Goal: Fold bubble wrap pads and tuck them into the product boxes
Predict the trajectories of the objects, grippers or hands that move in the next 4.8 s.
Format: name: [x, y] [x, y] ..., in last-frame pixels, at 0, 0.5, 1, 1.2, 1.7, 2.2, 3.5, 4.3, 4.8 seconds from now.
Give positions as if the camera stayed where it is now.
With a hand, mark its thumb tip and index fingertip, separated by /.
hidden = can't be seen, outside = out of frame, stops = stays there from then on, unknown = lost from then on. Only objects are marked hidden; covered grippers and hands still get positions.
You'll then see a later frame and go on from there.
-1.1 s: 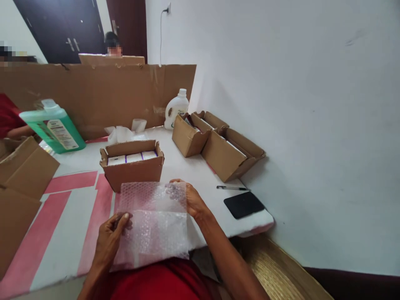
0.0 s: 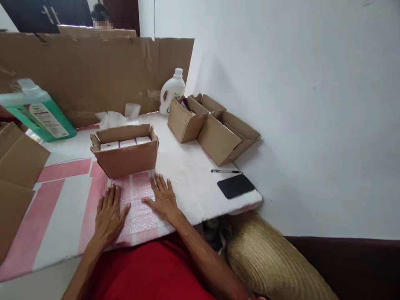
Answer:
small bubble wrap sheet: [136, 210] [136, 211] [140, 208] [142, 217] [142, 209] [140, 203] [141, 195] [155, 204] [159, 204]
left hand: [126, 205]/[118, 189] [131, 195]/[130, 181] [127, 242]/[123, 213] [112, 247]/[123, 225] [117, 226]/[119, 225] [116, 210]/[115, 210] [125, 216]/[135, 209] [139, 214]/[137, 208] [147, 213]/[146, 212]
right hand: [142, 198]/[150, 178] [138, 193]/[143, 176] [160, 242]/[155, 206] [174, 230]/[160, 215] [169, 207]/[167, 210] [166, 192]/[167, 200] [142, 213]/[144, 198] [165, 211]/[163, 215] [171, 212]/[169, 217]

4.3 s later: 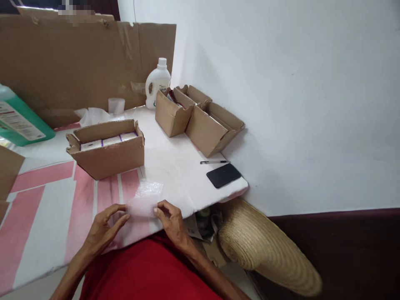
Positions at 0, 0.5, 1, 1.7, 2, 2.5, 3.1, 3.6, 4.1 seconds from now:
small bubble wrap sheet: [145, 203] [149, 202] [149, 207] [153, 206] [157, 209] [162, 204] [160, 200] [135, 153] [92, 128]
left hand: [128, 215]/[126, 209] [138, 212]/[136, 212] [137, 223]/[136, 208] [139, 226]/[149, 219] [145, 212]/[148, 206] [157, 217]/[162, 199] [155, 212]/[161, 201] [118, 165]/[128, 154] [72, 123]/[78, 117]
right hand: [155, 209]/[154, 212] [162, 209]/[161, 214] [162, 216]/[161, 217] [160, 231]/[156, 215] [167, 213]/[164, 214] [166, 205]/[167, 190] [164, 210]/[160, 197] [138, 152]/[133, 150] [108, 130]/[109, 135]

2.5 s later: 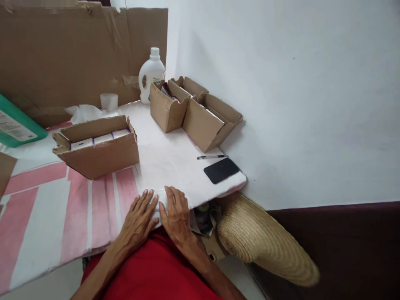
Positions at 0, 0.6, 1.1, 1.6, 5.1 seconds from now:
small bubble wrap sheet: [157, 203] [154, 198] [109, 151] [71, 124] hidden
left hand: [152, 215]/[156, 197] [150, 210]/[156, 199] [103, 166]/[114, 154] [48, 122]/[57, 116] unknown
right hand: [161, 203]/[161, 187] [159, 207]/[154, 195] [123, 152]/[117, 149] [96, 129]/[98, 133] [107, 149]/[106, 140]

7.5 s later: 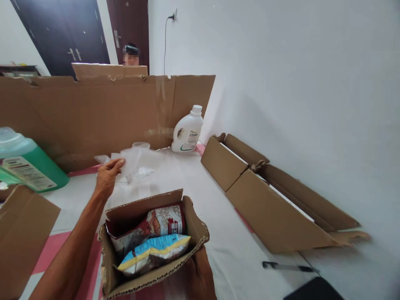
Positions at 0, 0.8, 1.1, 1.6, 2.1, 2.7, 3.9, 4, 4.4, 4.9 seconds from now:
cardboard box with snack bags: [152, 243] [150, 267] stops
long bubble wrap sheet: [134, 167] outside outside outside outside outside outside outside outside outside
left hand: [125, 162]/[124, 162] outside outside outside outside unknown
right hand: [188, 254]/[186, 235] outside outside outside outside outside outside outside outside outside

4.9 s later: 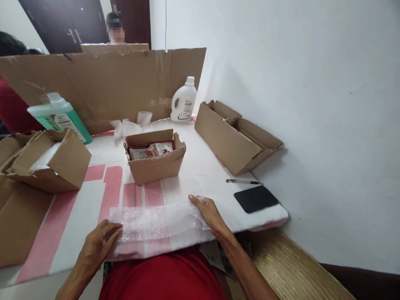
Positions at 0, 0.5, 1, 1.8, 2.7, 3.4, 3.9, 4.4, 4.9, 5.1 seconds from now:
long bubble wrap sheet: [157, 223] [153, 219] [157, 231] [158, 219] [150, 217] [150, 217] [153, 235] [150, 214] stops
left hand: [120, 232]/[121, 227] [115, 232]/[116, 228] [108, 233]/[103, 236] [140, 218]/[139, 201] [127, 209]/[111, 197] [129, 236]/[118, 212] [107, 264]/[120, 240] [108, 235]/[105, 232] [109, 228]/[101, 220] [130, 227]/[122, 209]
right hand: [190, 196]/[199, 207] [193, 208]/[192, 206] [196, 196]/[205, 211] [152, 221]/[156, 201] [173, 199]/[180, 182] [172, 236]/[177, 206] [206, 242]/[192, 226] [197, 214]/[198, 219] [196, 211]/[198, 209] [163, 229]/[171, 206]

